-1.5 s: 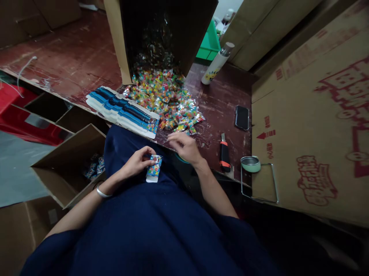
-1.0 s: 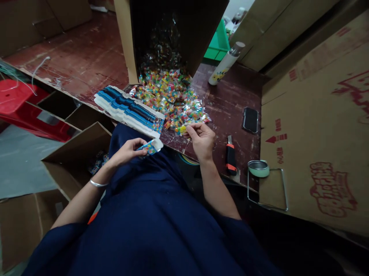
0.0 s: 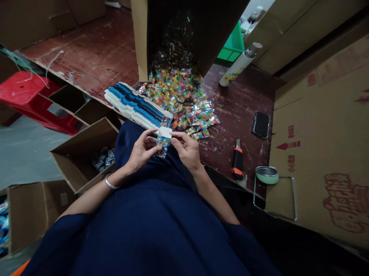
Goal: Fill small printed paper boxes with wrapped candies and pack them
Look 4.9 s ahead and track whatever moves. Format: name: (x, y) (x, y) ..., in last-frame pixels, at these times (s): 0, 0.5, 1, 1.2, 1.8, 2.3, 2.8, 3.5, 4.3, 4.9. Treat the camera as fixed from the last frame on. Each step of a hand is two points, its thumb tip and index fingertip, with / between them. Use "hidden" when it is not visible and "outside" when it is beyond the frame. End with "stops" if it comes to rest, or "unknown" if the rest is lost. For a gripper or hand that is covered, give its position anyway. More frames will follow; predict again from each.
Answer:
small blue printed paper box: (163, 143) (163, 152) (165, 151) (162, 152) hidden hidden hidden hidden hidden hidden
small blue printed paper box: (166, 121) (166, 121) (166, 121) (166, 121) (166, 124) (165, 123) (166, 125) (154, 142) (157, 142) (160, 148)
left hand: (164, 149)/(160, 133) (167, 151)/(158, 141) (166, 153)/(163, 137) (165, 151)/(164, 140) (140, 145)/(142, 140) (156, 140)/(153, 144) (157, 143)/(154, 146) (153, 142)/(158, 134) (160, 143)/(152, 131) (162, 147)/(154, 138)
right hand: (169, 140)/(166, 135) (166, 141)/(168, 138) (165, 138)/(169, 142) (167, 139)/(167, 146) (163, 135)/(164, 129) (168, 133)/(165, 136) (165, 133)/(165, 132) (156, 153)/(155, 140) (161, 140)/(163, 135) (162, 138)/(166, 137)

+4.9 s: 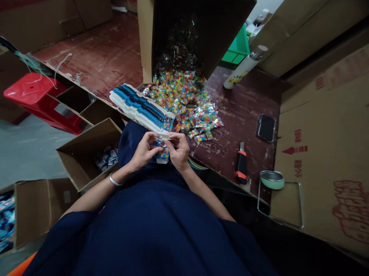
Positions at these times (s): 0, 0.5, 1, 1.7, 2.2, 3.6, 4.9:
small blue printed paper box: (163, 149) (163, 150) (167, 159) (161, 153) (166, 151) (159, 154) hidden
small blue printed paper box: (168, 123) (168, 123) (168, 123) (168, 123) (168, 123) (168, 123) (157, 142)
clear-wrapped colorful candy: hidden hidden (195, 133) (184, 134) hidden hidden hidden
left hand: (165, 149)/(158, 139) (165, 152)/(160, 138) (168, 156)/(166, 147) (163, 157)/(162, 152) (168, 154)/(166, 144) (160, 149)/(158, 143) (156, 145)/(163, 138)
right hand: (166, 140)/(169, 138) (166, 136)/(170, 141) (173, 146)/(172, 147) (190, 132)/(191, 130) (165, 146)/(164, 147) (167, 141)/(165, 144) (158, 154)/(158, 140)

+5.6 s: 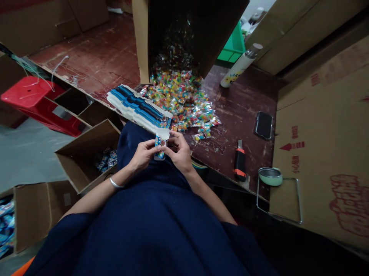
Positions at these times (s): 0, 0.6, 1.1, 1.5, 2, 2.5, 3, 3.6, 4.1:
small blue printed paper box: (161, 145) (165, 151) (161, 151) (161, 150) (159, 160) (160, 157) (162, 152) stops
clear-wrapped colorful candy: (198, 137) (198, 137) (198, 137) (198, 137) (201, 136) (197, 139) (191, 144) (170, 145) hidden
left hand: (164, 147)/(163, 144) (165, 151)/(163, 141) (163, 149)/(157, 140) (163, 150)/(160, 137) (158, 157)/(156, 148) (160, 161)/(161, 159) (163, 156)/(160, 154) (166, 155)/(166, 148) (168, 154)/(164, 144)
right hand: (161, 145)/(168, 133) (169, 143)/(168, 141) (164, 141)/(168, 142) (164, 137)/(167, 142) (192, 135)/(195, 135) (193, 138)/(196, 135) (183, 148)/(188, 141) (173, 141)/(172, 144) (167, 146)/(167, 146)

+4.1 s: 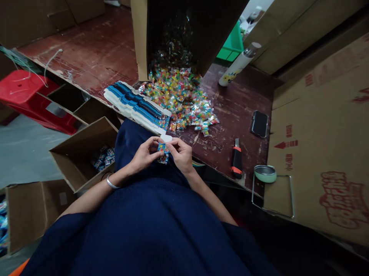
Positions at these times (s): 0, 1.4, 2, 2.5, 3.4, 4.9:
small blue printed paper box: (164, 121) (165, 121) (152, 137) (152, 140) (159, 144) (159, 153)
left hand: (167, 153)/(162, 143) (131, 141)/(133, 131) (149, 131)/(152, 135) (148, 137)/(158, 137) (161, 143)/(155, 137) (161, 151)/(159, 141)
right hand: (166, 144)/(166, 144) (161, 134)/(163, 128) (157, 151)/(154, 153) (155, 155)/(152, 156) (163, 140)/(163, 143) (161, 148)/(162, 145)

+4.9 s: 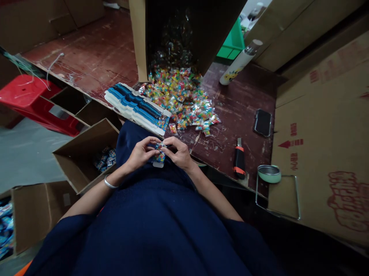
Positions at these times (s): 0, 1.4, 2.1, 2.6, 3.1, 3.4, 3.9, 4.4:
small blue printed paper box: (159, 154) (161, 142) (160, 147) (158, 148) hidden hidden hidden hidden
small blue printed paper box: (164, 121) (164, 121) (164, 121) (164, 121) (165, 121) (162, 127) (154, 142) (150, 141)
flat blue printed paper box: hidden hidden hidden hidden hidden hidden (160, 144) (167, 130)
left hand: (162, 152)/(160, 142) (162, 149)/(157, 132) (163, 151)/(157, 136) (160, 149)/(158, 137) (133, 141)/(133, 130) (150, 135)/(151, 138) (153, 137)/(155, 136) (150, 139)/(156, 135)
right hand: (162, 149)/(162, 146) (165, 139)/(165, 135) (160, 140)/(164, 140) (162, 135)/(160, 141) (160, 133)/(162, 128) (166, 140)/(163, 142) (166, 144)/(166, 147) (166, 142)/(165, 138)

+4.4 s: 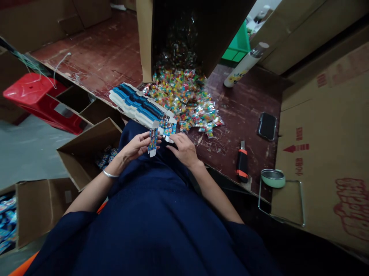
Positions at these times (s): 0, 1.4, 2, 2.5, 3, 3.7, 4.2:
small blue printed paper box: (153, 140) (164, 149) (163, 149) (164, 151) (157, 161) (167, 153) (168, 151)
clear-wrapped colorful candy: hidden hidden hidden hidden (211, 128) (180, 146) hidden
left hand: (153, 139)/(159, 135) (165, 147)/(162, 136) (164, 148)/(158, 138) (164, 149)/(164, 138) (154, 158)/(158, 148) (166, 155)/(168, 149) (169, 153)/(168, 144)
right hand: (168, 142)/(168, 138) (168, 141)/(168, 136) (165, 140)/(169, 140) (168, 139)/(170, 144) (209, 130)/(212, 131) (185, 141)/(182, 142) (170, 143)/(170, 145)

